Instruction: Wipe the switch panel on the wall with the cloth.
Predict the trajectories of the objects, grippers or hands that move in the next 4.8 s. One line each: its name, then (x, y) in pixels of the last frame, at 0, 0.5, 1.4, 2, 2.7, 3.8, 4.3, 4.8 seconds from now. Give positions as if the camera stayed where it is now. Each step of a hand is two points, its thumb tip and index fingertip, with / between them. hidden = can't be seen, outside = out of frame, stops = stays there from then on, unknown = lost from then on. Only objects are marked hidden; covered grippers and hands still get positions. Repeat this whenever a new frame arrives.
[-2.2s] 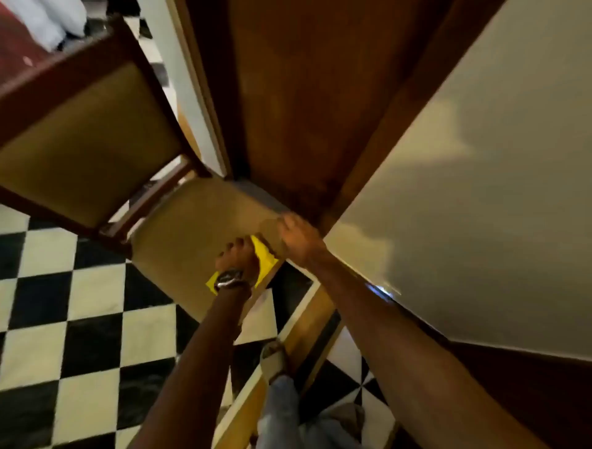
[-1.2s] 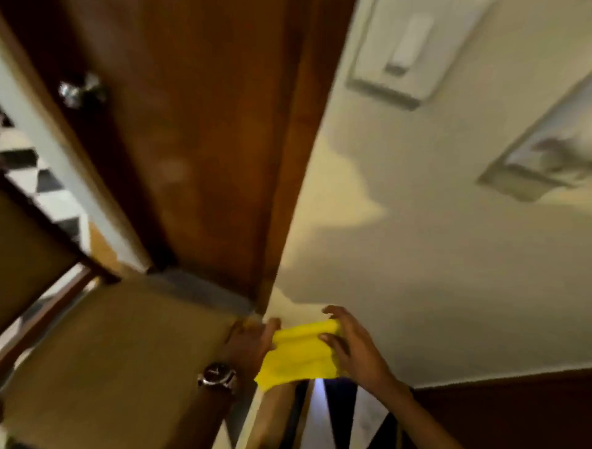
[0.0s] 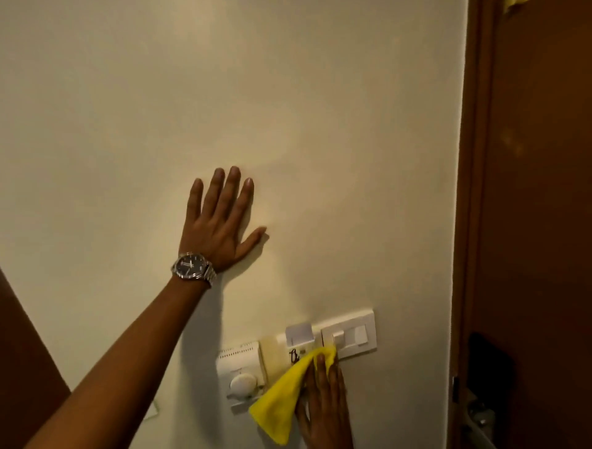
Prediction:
yellow cloth: (289, 393) (285, 392) (277, 392) (270, 379) (294, 402) (282, 387) (288, 394) (282, 368)
right hand: (299, 387)/(315, 354) (299, 385)/(312, 353) (284, 392)/(295, 356) (275, 375)/(280, 339) (301, 393)/(306, 361) (290, 382)/(310, 354) (291, 392)/(314, 366) (282, 364)/(305, 332)

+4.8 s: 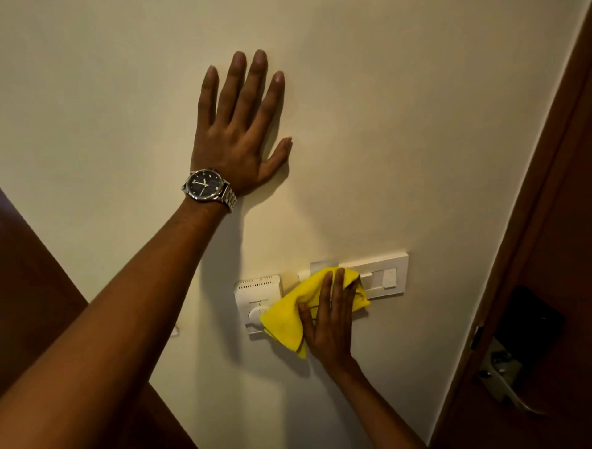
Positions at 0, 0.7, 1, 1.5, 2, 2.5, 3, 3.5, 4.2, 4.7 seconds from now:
yellow cloth: (303, 305) (309, 317) (309, 306) (322, 312) (322, 314) (312, 315) (310, 318) (304, 317) (306, 302) (306, 331)
left hand: (284, 128)/(266, 67) (283, 127)/(266, 67) (285, 127)/(265, 68) (284, 127)/(266, 67) (284, 127)/(264, 66) (284, 126)/(265, 66) (283, 127)/(264, 66) (283, 126)/(263, 67) (287, 128)/(267, 69) (288, 340)/(278, 340)
right hand: (304, 301)/(330, 272) (314, 310)/(351, 294) (317, 299)/(347, 287) (329, 306)/(357, 291) (329, 307)/(357, 293) (318, 309)/(351, 294) (304, 320)/(341, 303) (312, 308)/(345, 297) (311, 296)/(342, 281) (316, 323)/(344, 315)

